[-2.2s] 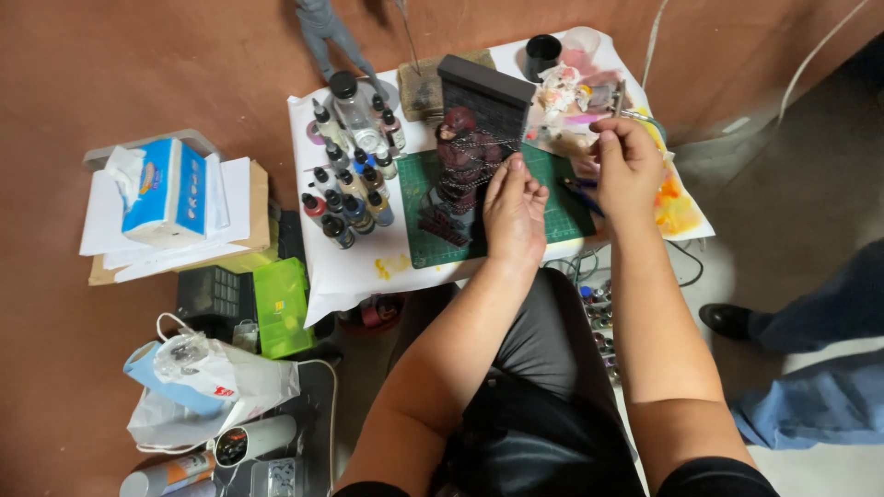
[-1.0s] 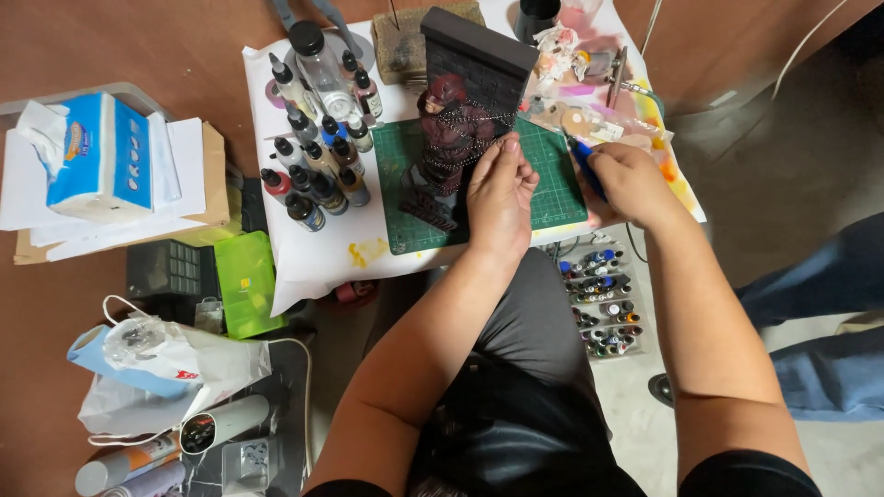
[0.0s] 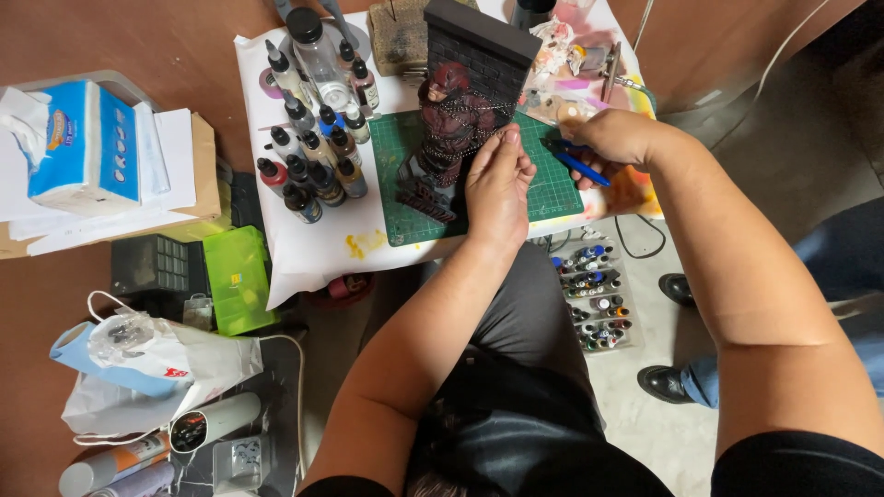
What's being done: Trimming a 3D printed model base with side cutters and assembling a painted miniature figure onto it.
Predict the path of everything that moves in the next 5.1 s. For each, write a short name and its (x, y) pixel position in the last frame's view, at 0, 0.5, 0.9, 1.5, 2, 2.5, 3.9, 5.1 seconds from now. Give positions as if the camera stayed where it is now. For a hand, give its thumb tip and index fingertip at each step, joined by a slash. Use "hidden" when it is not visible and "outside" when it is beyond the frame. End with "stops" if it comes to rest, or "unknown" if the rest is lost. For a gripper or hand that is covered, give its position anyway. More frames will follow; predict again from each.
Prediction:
blue-handled side cutters: (575, 160) (581, 162) (576, 135) (572, 133) (571, 133) (574, 141) (584, 172) (566, 179)
left hand: (512, 135)/(515, 126) (513, 134)/(516, 126) (512, 134)/(515, 126) (513, 135)/(515, 127) (511, 135)/(514, 127) (511, 136)/(513, 128) (509, 136)/(514, 135) (529, 145)/(533, 142)
right hand: (568, 138)/(570, 161) (582, 143)/(577, 161) (579, 141)/(580, 127) (575, 142)/(576, 124) (574, 143)/(575, 126) (578, 148)/(576, 130) (582, 182)/(586, 153) (565, 188)/(576, 161)

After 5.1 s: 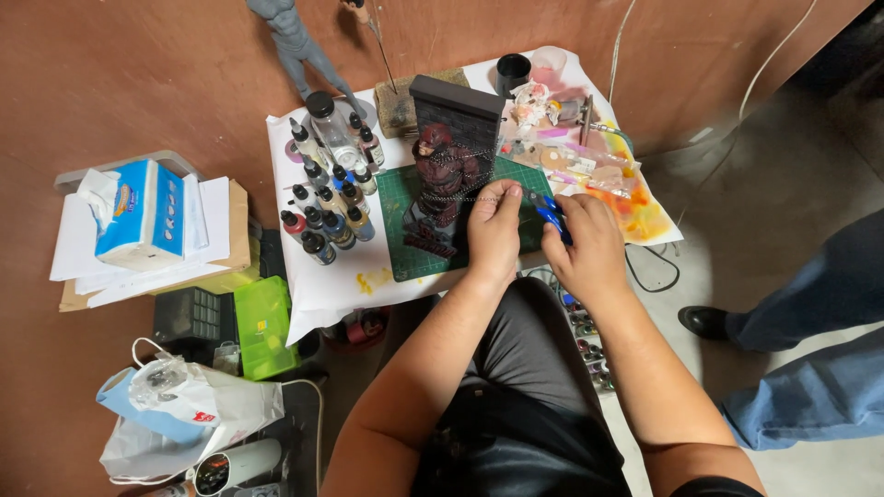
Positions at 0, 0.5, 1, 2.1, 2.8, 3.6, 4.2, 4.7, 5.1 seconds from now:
blue-handled side cutters: (550, 214) (546, 220) (543, 233) (552, 228) (560, 222) (558, 216) (558, 216) (560, 209) (562, 211)
right hand: (548, 222)/(555, 197) (557, 224)/(542, 220) (558, 223)/(541, 225) (566, 224)/(547, 221) (560, 235)/(565, 210) (562, 228)/(571, 203) (561, 229)/(571, 203) (567, 216)/(576, 195) (566, 220)/(574, 197)

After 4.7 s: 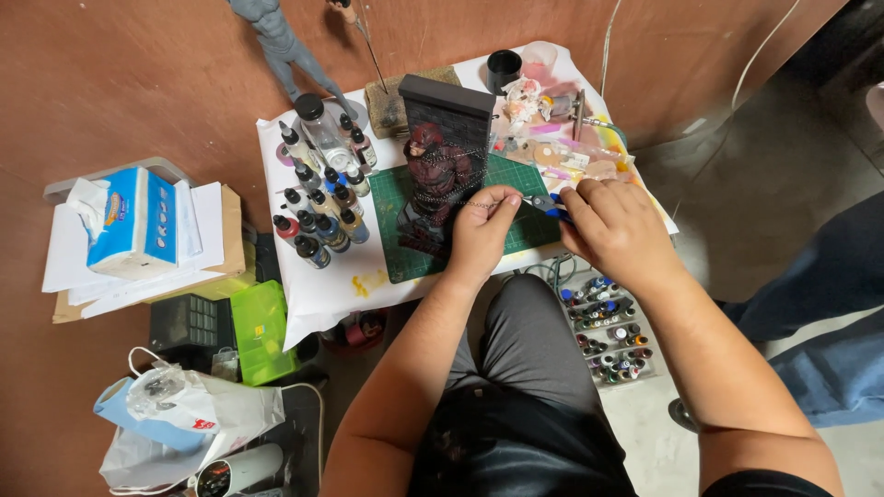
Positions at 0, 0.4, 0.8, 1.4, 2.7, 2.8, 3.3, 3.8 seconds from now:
left hand: (515, 196)/(520, 191) (514, 195)/(518, 190) (510, 195)/(517, 192) (511, 207)/(516, 206) (511, 217)/(512, 217) (511, 217)/(512, 217) (511, 210)/(515, 209) (519, 196)/(519, 191)

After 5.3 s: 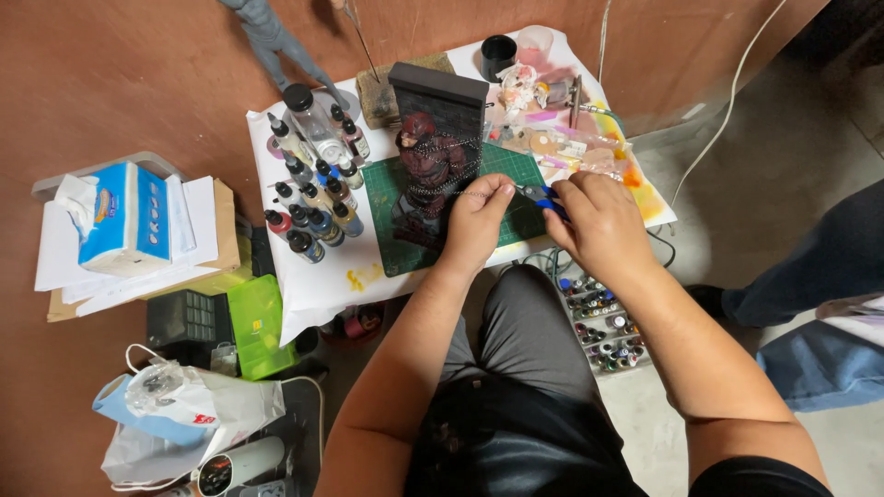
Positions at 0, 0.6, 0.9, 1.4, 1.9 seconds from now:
blue-handled side cutters: (543, 197) (561, 217) (553, 222) (543, 183) (480, 58)
thin silver chain: (442, 177) (427, 176) (416, 198) (417, 202) (393, 208)
left hand: (508, 187)/(514, 185) (409, 205)/(432, 201) (349, 199)/(375, 203) (369, 224)/(387, 224) (373, 245)/(380, 244)
right hand: (547, 209)/(557, 186) (557, 220)/(560, 207) (550, 227)/(553, 215) (542, 185)/(538, 173) (493, 67)/(479, 57)

